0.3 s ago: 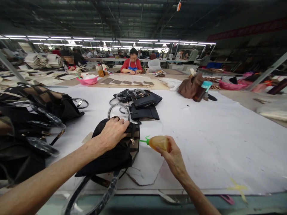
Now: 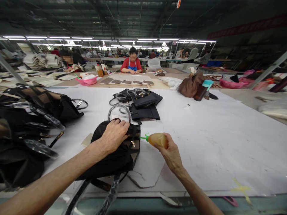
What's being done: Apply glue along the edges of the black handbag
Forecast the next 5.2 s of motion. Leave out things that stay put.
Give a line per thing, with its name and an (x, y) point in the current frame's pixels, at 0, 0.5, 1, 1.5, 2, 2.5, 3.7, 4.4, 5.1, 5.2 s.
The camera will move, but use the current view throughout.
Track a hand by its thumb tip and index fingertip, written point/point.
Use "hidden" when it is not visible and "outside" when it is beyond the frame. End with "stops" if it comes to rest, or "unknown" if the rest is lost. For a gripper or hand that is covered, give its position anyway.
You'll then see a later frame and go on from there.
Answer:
black handbag with tan side panel: (113, 152) (111, 159) (111, 160) (112, 165) stops
glue bottle with green nozzle: (157, 141) (158, 140) (158, 143) (158, 145) (159, 146) (160, 146) (161, 157) (165, 165) (163, 161) (164, 163)
left hand: (127, 134)/(126, 129) (126, 139)/(126, 134) (124, 142)/(126, 136) (123, 148)/(126, 142) stops
right hand: (155, 142)/(160, 135) (156, 140)/(160, 136) (156, 143)/(160, 140) (157, 145)/(161, 143) (157, 145)/(161, 144) (159, 145)/(162, 145) (161, 156)/(162, 152) (165, 165)/(165, 160) (161, 161)/(166, 159) (163, 163)/(168, 161)

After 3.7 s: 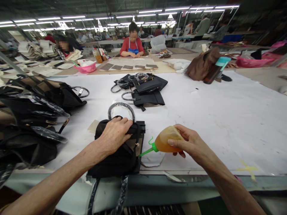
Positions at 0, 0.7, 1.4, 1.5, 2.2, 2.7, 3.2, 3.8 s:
glue bottle with green nozzle: (167, 140) (171, 149) (169, 145) (171, 147) (175, 154) (177, 159) (176, 157) (179, 164)
right hand: (167, 140)/(168, 136) (172, 148)/(172, 144) (167, 145)/(173, 142) (170, 147)/(175, 145) (175, 149)/(173, 150) (177, 153)/(174, 156) (175, 150)/(172, 152) (178, 158)/(179, 161)

